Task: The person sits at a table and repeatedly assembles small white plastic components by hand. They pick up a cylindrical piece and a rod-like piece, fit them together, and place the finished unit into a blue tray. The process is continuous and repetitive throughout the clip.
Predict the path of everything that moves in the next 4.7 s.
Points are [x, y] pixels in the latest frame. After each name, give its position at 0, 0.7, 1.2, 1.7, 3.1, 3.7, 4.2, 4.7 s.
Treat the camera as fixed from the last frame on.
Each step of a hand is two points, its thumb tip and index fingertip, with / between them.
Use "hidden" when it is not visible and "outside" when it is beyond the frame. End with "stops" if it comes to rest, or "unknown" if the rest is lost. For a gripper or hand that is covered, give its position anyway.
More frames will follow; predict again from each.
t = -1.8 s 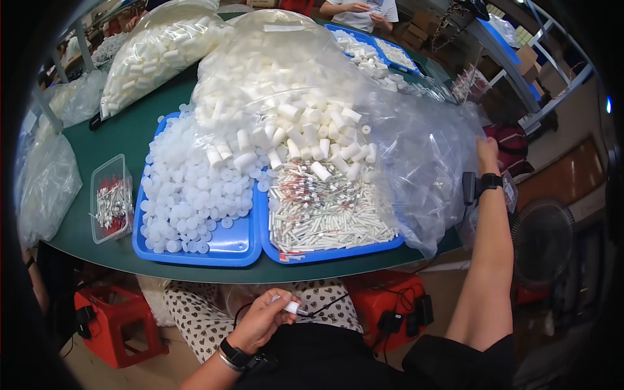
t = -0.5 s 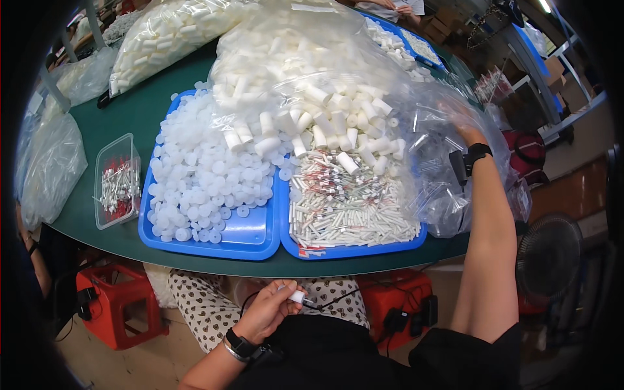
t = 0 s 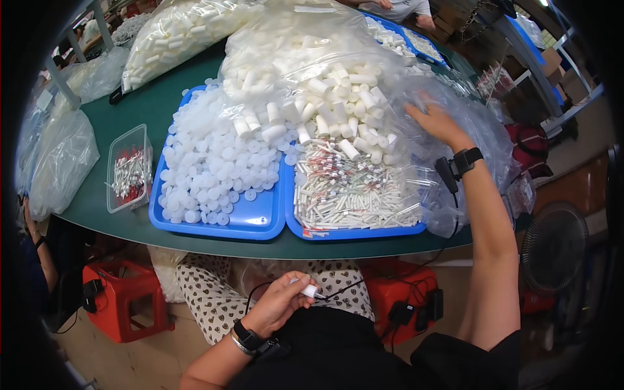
white cylinder with cap and rod: [309, 291] [279, 282] [296, 273] [287, 268] [283, 281] [277, 288] [284, 289] [282, 281]
clear plastic tube: hidden hidden [325, 270] [313, 263] hidden hidden hidden hidden
left hand: [304, 275]/[311, 283] [269, 269]/[279, 275] [283, 261]/[296, 263] [277, 261]/[284, 259] [288, 276]/[297, 253] [262, 274]/[284, 265] [263, 276]/[289, 268] [260, 272]/[284, 263]
right hand: [407, 110]/[420, 92] [414, 201]/[413, 194] [336, 276]/[333, 256] [318, 268]/[318, 249] [291, 289]/[286, 277] [280, 293]/[278, 281] [282, 293]/[283, 284] [278, 281]/[276, 282]

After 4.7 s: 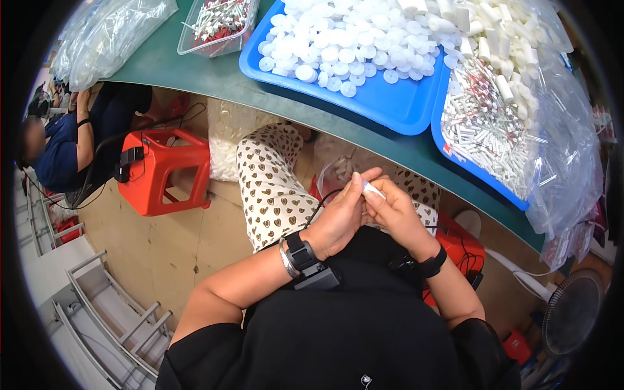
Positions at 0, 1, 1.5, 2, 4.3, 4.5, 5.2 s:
white cylinder with cap and rod: [373, 192] [371, 192] [368, 185] [360, 198] hidden hidden hidden
thin white rod with red wires: hidden hidden hidden hidden [516, 145] [465, 166] [413, 171]
left hand: [354, 173]/[379, 173] [352, 161]/[384, 167] [342, 163]/[370, 165] [350, 179]/[369, 184] [407, 94]/[407, 91] [400, 141]/[418, 151] [393, 160]/[407, 156]
right hand: [371, 191]/[364, 191] [377, 178]/[366, 200] [361, 190]/[366, 181] [355, 203]/[361, 191] [512, 150]/[507, 137] [473, 170]/[463, 156] [426, 181]/[427, 173]

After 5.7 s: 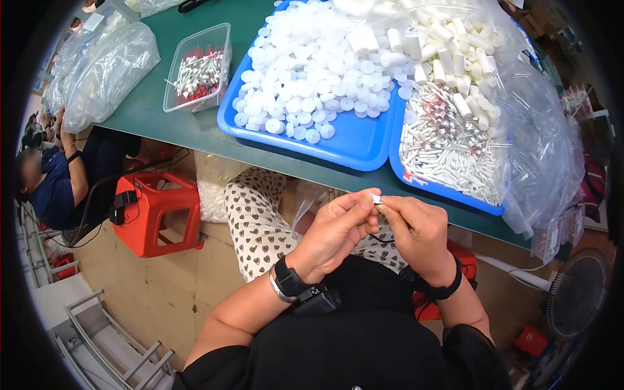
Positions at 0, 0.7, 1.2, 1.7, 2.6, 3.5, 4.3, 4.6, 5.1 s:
translucent round cap: [371, 198] [355, 179] [361, 177] [374, 181] [379, 203] [379, 204] [360, 200] [361, 200] [361, 215]
thin white rod with red wires: [378, 201] [376, 189] [382, 186] [390, 191] [388, 219] hidden [397, 211] [400, 211] hidden
white foam cylinder: hidden hidden hidden hidden [398, 208] [388, 211] [385, 208] [387, 207] [376, 215]
clear plastic tube: hidden hidden hidden hidden hidden hidden [505, 131] [409, 218] [395, 220]
left hand: [364, 196]/[380, 193] [345, 176]/[361, 168] [355, 175]/[367, 165] [366, 180]/[377, 164] [378, 204]/[389, 194] [376, 207]/[387, 194] [374, 194]/[388, 195] [375, 192]/[389, 198] [388, 225]/[396, 195]
right hand: [385, 207]/[385, 201] [422, 179]/[423, 173] [415, 196]/[417, 191] [421, 171]/[415, 175] [399, 218]/[392, 204] [398, 214]/[400, 209] [500, 145]/[503, 128] [405, 233]/[411, 210] [390, 227]/[395, 212]

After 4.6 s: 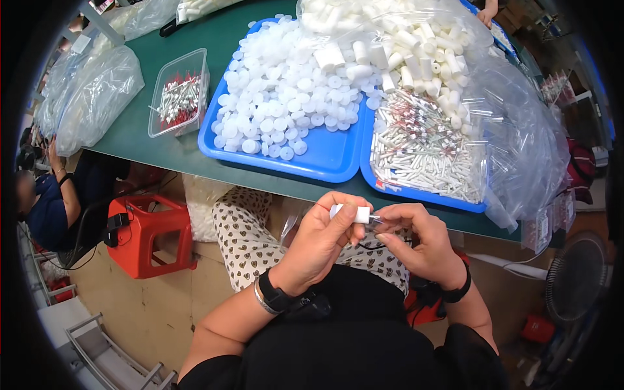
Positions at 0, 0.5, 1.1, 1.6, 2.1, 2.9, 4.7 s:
translucent round cap: [335, 211] [338, 224] hidden hidden [337, 230] [330, 223] hidden
white foam cylinder: [361, 214] [352, 224] [359, 224] [347, 231] [345, 234] [340, 231] hidden
clear plastic tube: [385, 223] [372, 227] hidden hidden hidden [353, 243] hidden
left hand: [348, 202]/[363, 206] [364, 232]/[371, 203] [345, 206]/[368, 189] [338, 212]/[358, 196] [328, 212]/[357, 207] [306, 209]/[342, 199] [323, 142]/[329, 121]
right hand: [383, 238]/[386, 216] [368, 234]/[371, 219] [354, 233]/[357, 213] [346, 235]/[349, 221] [339, 238]/[342, 225] [349, 215]/[328, 238] [416, 156]/[413, 148]

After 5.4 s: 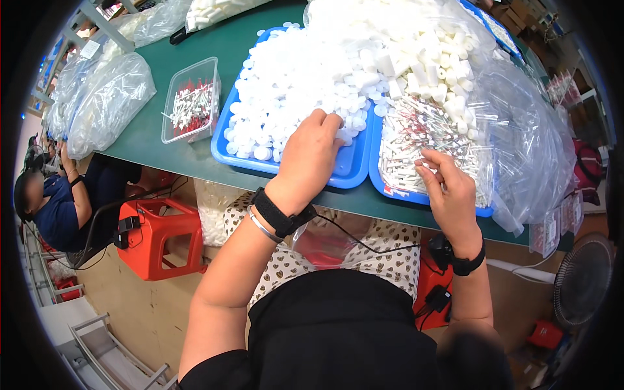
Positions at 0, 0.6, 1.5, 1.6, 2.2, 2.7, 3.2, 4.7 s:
translucent round cap: hidden [354, 205] [349, 216] [350, 216] [360, 221] [354, 213] stops
thin white rod with red wires: [425, 162] [378, 220] [377, 220] [377, 220] [368, 224] [362, 219] [366, 221] [372, 217]
left hand: [339, 142]/[340, 127] [343, 197]/[360, 192] [342, 215]/[354, 203] [342, 214]/[354, 204] [349, 218]/[362, 210] [343, 211]/[358, 203] [338, 207]/[352, 198] [343, 203]/[358, 192]
right hand: [424, 170]/[428, 158] [388, 226]/[393, 223] [389, 228]/[392, 224] [390, 227]/[391, 222] [379, 230]/[380, 227] [380, 214]/[382, 209] [407, 167]/[406, 166] [458, 122]/[470, 124]

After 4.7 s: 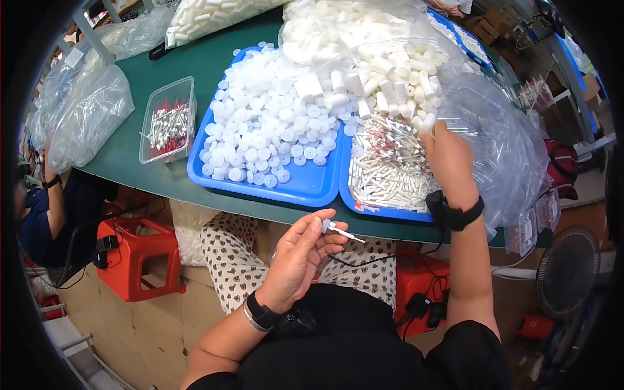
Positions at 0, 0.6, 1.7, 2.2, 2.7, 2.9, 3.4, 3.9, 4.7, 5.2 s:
translucent round cap: [326, 225] [320, 221] [337, 238] [323, 242] [318, 235] [315, 237] [322, 252] [321, 243] [314, 244] hidden
thin white rod with red wires: [344, 233] [337, 233] hidden [357, 258] [355, 241] hidden hidden hidden hidden hidden
white foam cylinder: hidden [434, 131] [347, 248] [343, 251] [340, 239] [338, 238] [335, 251] [332, 243] [324, 251] hidden
left hand: [316, 221]/[330, 210] [310, 218]/[328, 210] [331, 239]/[342, 226] [333, 242]/[339, 235] [327, 227]/[340, 230] [328, 234]/[335, 227] [346, 260]/[351, 231] [317, 232]/[340, 214] [300, 236]/[330, 223] [297, 255]/[310, 249]
right hand: [427, 137]/[439, 138] [433, 141]/[437, 139] [355, 247]/[360, 241] [448, 208]/[455, 195] [375, 249]/[378, 228] [357, 253]/[360, 234] [338, 258]/[332, 243] [333, 252]/[333, 233] [318, 256]/[315, 247] [329, 257]/[329, 243]

